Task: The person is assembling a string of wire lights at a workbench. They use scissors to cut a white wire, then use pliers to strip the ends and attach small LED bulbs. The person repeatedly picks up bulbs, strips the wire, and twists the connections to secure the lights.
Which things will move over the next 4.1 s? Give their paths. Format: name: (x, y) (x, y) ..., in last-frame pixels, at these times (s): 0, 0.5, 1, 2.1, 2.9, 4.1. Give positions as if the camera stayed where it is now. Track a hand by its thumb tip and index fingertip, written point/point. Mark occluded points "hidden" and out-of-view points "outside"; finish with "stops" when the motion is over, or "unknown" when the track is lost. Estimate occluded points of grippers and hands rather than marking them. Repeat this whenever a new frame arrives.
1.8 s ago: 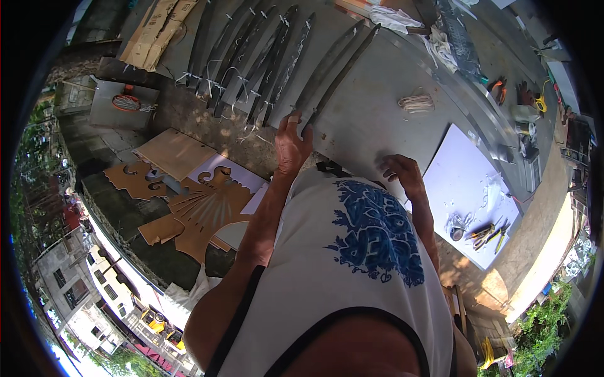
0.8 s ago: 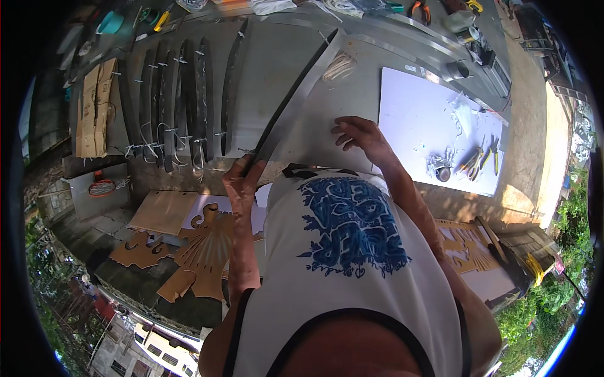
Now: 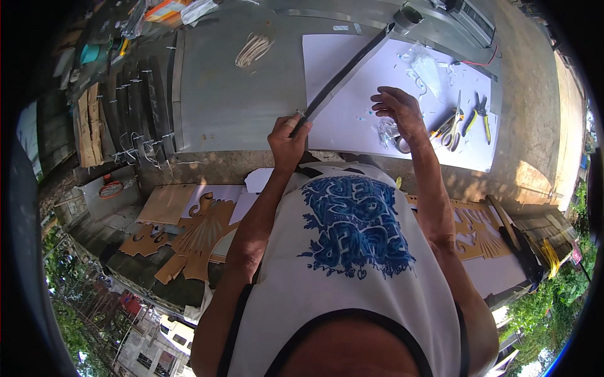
long dark metal channel strip: (342, 75) (361, 57) (317, 58) (315, 64) stops
string of white LED modules: (388, 130) (388, 130) (385, 130) (390, 118) (400, 124) (394, 82)
left hand: (308, 125)/(300, 115) (341, 105)/(333, 90) (307, 116)/(299, 104) (366, 133)/(378, 125) (381, 138)/(390, 131) (301, 68)/(303, 69)
right hand: (384, 95)/(379, 90) (411, 135)/(411, 125) (390, 127)/(390, 114) (390, 111)/(380, 104) (393, 118)/(384, 111) (469, 92)/(465, 90)

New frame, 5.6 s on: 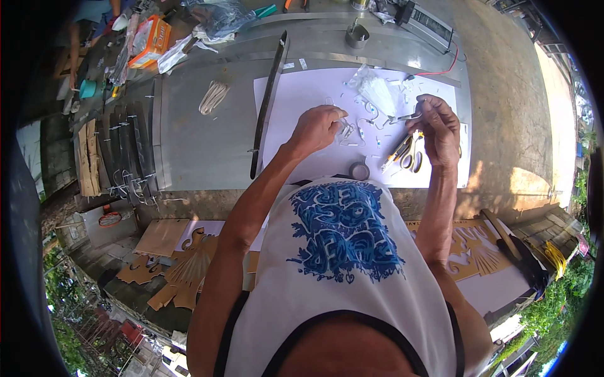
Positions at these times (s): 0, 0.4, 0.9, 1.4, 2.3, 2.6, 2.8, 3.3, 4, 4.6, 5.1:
string of white LED modules: (363, 124) (372, 135) (360, 142) (358, 143) (358, 142) (355, 142) (350, 144) (363, 143) (360, 140) (361, 140) (355, 138)
left hand: (336, 121)/(343, 114) (379, 133)/(376, 111) (365, 128)/(365, 122) (359, 130)/(359, 126) (356, 123)/(356, 119) (343, 116)/(347, 116) (343, 116)/(347, 117) (364, 137)/(348, 107) (359, 131)/(359, 127) (358, 132)/(360, 126) (352, 125)/(352, 124)
right hand: (427, 104)/(420, 98) (391, 109)/(384, 104) (373, 120)/(367, 118) (368, 124)/(364, 121) (369, 128)/(364, 129) (367, 137)/(363, 137) (366, 138)/(362, 138) (375, 122)/(370, 123) (373, 126)/(367, 119) (367, 129)/(365, 125) (370, 129)/(366, 120)

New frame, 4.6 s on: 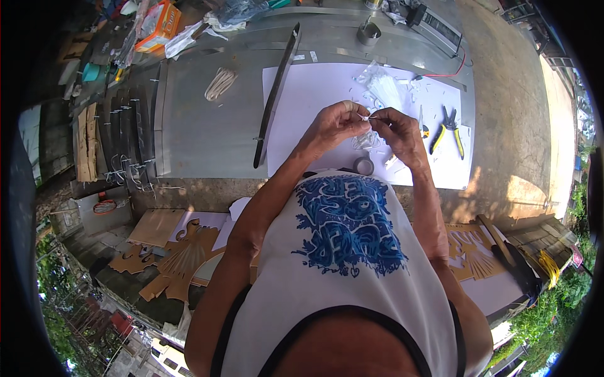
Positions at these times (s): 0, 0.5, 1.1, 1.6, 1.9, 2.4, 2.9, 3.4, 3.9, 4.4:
string of white LED modules: (368, 134) (362, 131) (363, 134) (366, 135) (366, 131) (367, 137) (369, 135) (367, 135) (361, 131) (354, 125)
left hand: (366, 126)/(368, 120) (360, 119)/(360, 118) (364, 120)/(364, 118) (365, 127)/(364, 125) (360, 119)/(359, 121) (367, 129)/(361, 128) (367, 125)/(365, 122) (366, 126)/(365, 123) (366, 136)/(366, 133) (326, 102)/(336, 107)
right hand: (375, 124)/(372, 120) (377, 124)/(375, 114) (376, 124)/(373, 117) (374, 133)/(374, 128) (435, 107)/(437, 107) (373, 129)/(373, 117) (383, 127)/(379, 119) (380, 128)/(377, 122) (379, 139)/(378, 134) (447, 103)/(443, 92)

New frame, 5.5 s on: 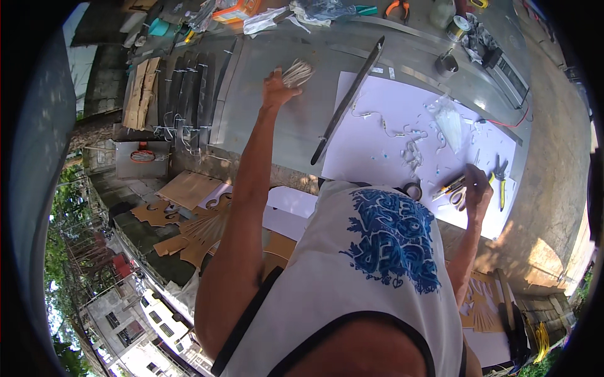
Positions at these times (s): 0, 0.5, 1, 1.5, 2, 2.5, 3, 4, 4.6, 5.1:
coil of white wire: (297, 74) (309, 78) (329, 98) (296, 100) (269, 102) (250, 105) (276, 95) (273, 99) (254, 100) (252, 102)
cream-handled scissors: (460, 193) (460, 193) (460, 193) (460, 193) (460, 193) (460, 193) hidden hidden (482, 183) (485, 183)
left hand: (294, 85)/(282, 69) (302, 86)/(305, 86) (324, 105)/(330, 106) (296, 108)/(303, 105) (266, 107)/(281, 103) (329, 114)/(321, 90) (343, 114)/(345, 116) (336, 104)/(336, 105) (323, 107)/(322, 107) (335, 103)/(334, 102)
right hand: (470, 171)/(470, 165) (433, 139)/(431, 131) (361, 108)/(360, 102) (324, 124)/(319, 116) (330, 113)/(333, 110) (372, 111)/(371, 107) (428, 116)/(424, 119) (463, 109)/(458, 106) (476, 198)/(485, 194) (474, 194)/(472, 189)

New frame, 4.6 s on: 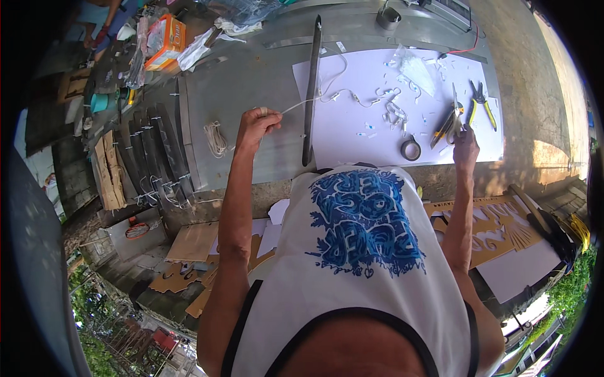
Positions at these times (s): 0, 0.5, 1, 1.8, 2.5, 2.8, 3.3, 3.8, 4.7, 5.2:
coil of white wire: (216, 139) (216, 141) (217, 144) (225, 137) (220, 121) stops
cream-handled scissors: (455, 118) (456, 117) (326, 129) (334, 130) (353, 148) stops
short length of white wire: hidden hidden hidden (339, 72) (339, 72) (339, 72) (334, 81) (330, 109) (360, 102) (353, 87)
left hand: (280, 116)/(280, 116) (289, 108)/(288, 107) (294, 97)/(293, 96) (255, 95)/(254, 95) (272, 89)/(266, 81) (306, 104)/(305, 101) (323, 103)/(322, 101) (334, 92)/(334, 86) (357, 94)/(354, 88) (358, 82)/(353, 78)
right hand: (456, 134)/(463, 126) (452, 132)/(448, 128) (338, 140)/(344, 144) (351, 142)/(354, 140) (371, 131)/(369, 133) (341, 95)/(340, 92) (343, 85)/(344, 85) (349, 100)/(348, 95) (369, 94)/(365, 88) (371, 83)/(363, 75)

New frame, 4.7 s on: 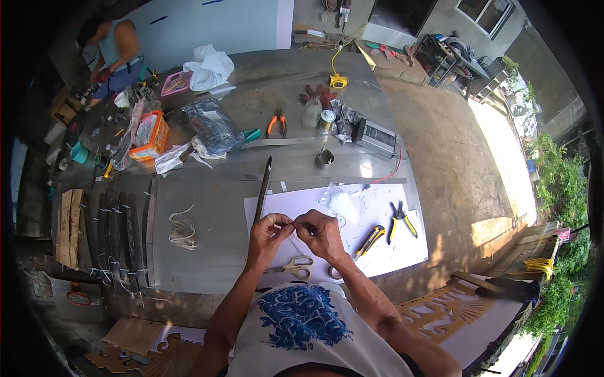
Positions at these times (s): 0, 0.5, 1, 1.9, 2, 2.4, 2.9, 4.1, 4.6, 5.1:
short length of white wire: (292, 236) (287, 225) (284, 223) (284, 215) (283, 215) (278, 212) (277, 214) (277, 211) (271, 220) (270, 234)
left hand: (293, 227)/(291, 222) (294, 217)/(290, 214) (294, 212)/(289, 210) (288, 199)/(285, 196) (287, 198)/(285, 196) (280, 194)/(280, 195) (276, 190)/(276, 190) (288, 202)/(289, 189) (282, 201)/(285, 206) (279, 198)/(285, 203)
right hand: (301, 227)/(298, 223) (303, 219)/(298, 213) (299, 212)/(296, 209) (298, 198)/(298, 202) (296, 197)/(296, 200) (288, 196)/(288, 197) (293, 199)/(290, 199) (294, 190)/(293, 193) (292, 206)/(289, 199) (298, 202)/(294, 196)

